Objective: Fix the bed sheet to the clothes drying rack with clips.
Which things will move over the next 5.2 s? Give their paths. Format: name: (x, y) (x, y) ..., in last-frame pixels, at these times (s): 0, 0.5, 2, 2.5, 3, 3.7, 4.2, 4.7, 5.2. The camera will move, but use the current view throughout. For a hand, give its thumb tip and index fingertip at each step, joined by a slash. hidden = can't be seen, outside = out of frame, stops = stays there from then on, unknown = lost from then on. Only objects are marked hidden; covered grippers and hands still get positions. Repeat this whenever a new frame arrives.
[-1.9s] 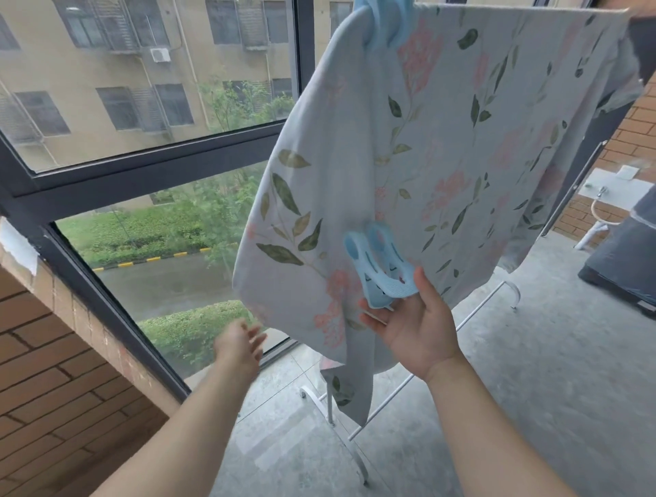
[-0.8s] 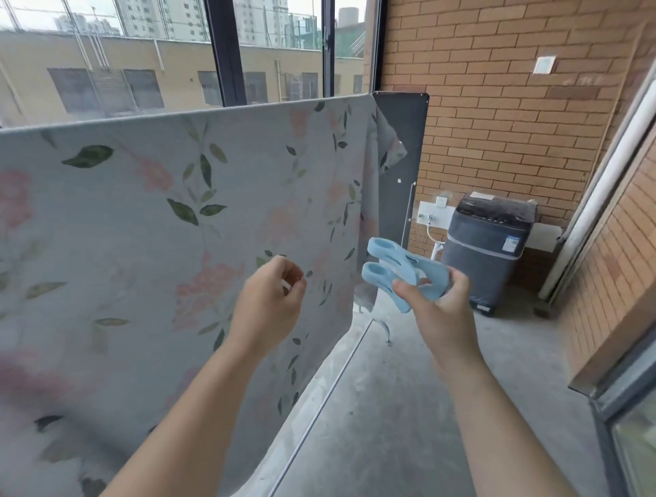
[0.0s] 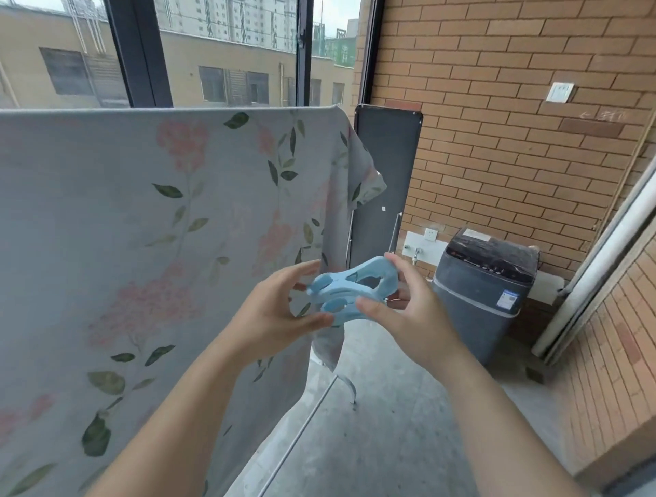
light blue plastic clip: (354, 290) (387, 227) (327, 100) (324, 99) stops
floral bed sheet: (164, 272) (164, 272) (164, 272) (164, 272) (164, 272) (330, 192) (350, 180) (350, 187) (368, 168)
left hand: (332, 317)/(324, 264) (386, 231)/(376, 212) (338, 117)/(316, 95) (335, 112)/(313, 99) (340, 123)/(331, 106) (378, 194)/(370, 186) (384, 158)/(379, 147) (384, 192)/(385, 184) (370, 195)/(373, 196)
right hand: (359, 298)/(383, 253) (420, 187)/(400, 195) (324, 64)/(333, 72) (320, 67)/(327, 76) (348, 69)/(329, 58) (379, 172)/(380, 181) (397, 147)/(393, 150) (389, 137)/(386, 142) (378, 123)/(375, 126)

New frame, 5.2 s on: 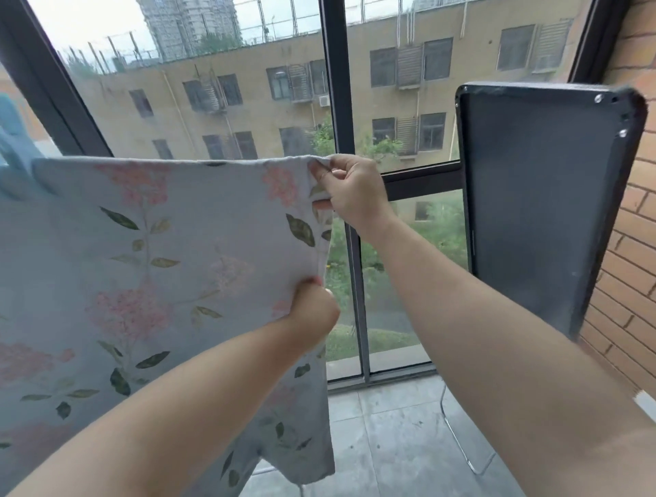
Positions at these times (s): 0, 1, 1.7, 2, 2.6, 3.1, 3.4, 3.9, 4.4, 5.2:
floral bed sheet: (159, 297) (147, 305) (150, 303) (136, 314) (139, 319) (155, 322) (152, 326) (158, 318) (172, 314) (174, 370)
left hand: (306, 325)/(312, 330) (303, 317)/(307, 323) (329, 290)/(337, 298) (313, 320)/(324, 325) (327, 325)/(327, 331) (336, 320)/(332, 325) (331, 330)/(329, 336) (318, 334)/(315, 340) (315, 321)/(318, 321) (307, 364)/(303, 367)
right hand: (310, 163)/(307, 172) (316, 214)/(309, 224) (321, 231)/(308, 220) (375, 304)/(367, 295) (330, 352)/(337, 363) (339, 354)/(332, 356) (324, 351)/(320, 355) (325, 387)/(327, 396) (343, 371)/(341, 367) (354, 378)/(347, 378)

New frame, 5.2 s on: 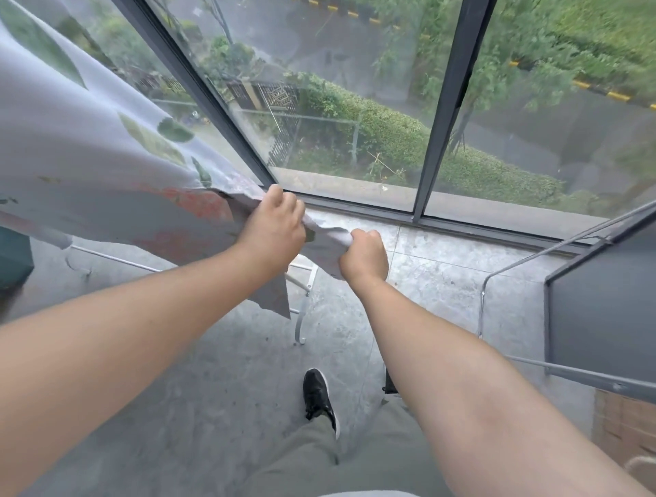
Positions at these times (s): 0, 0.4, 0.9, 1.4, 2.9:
floral bed sheet: (123, 164) (129, 163) (138, 179) (208, 218) (212, 227)
left hand: (284, 225)/(283, 224) (311, 252)/(308, 257) (287, 289)/(274, 305) (287, 291)/(274, 311) (364, 318)/(364, 319)
right hand: (361, 256)/(351, 252) (359, 280)/(348, 279) (342, 281)/(345, 276) (323, 303)/(320, 296) (368, 304)/(366, 306)

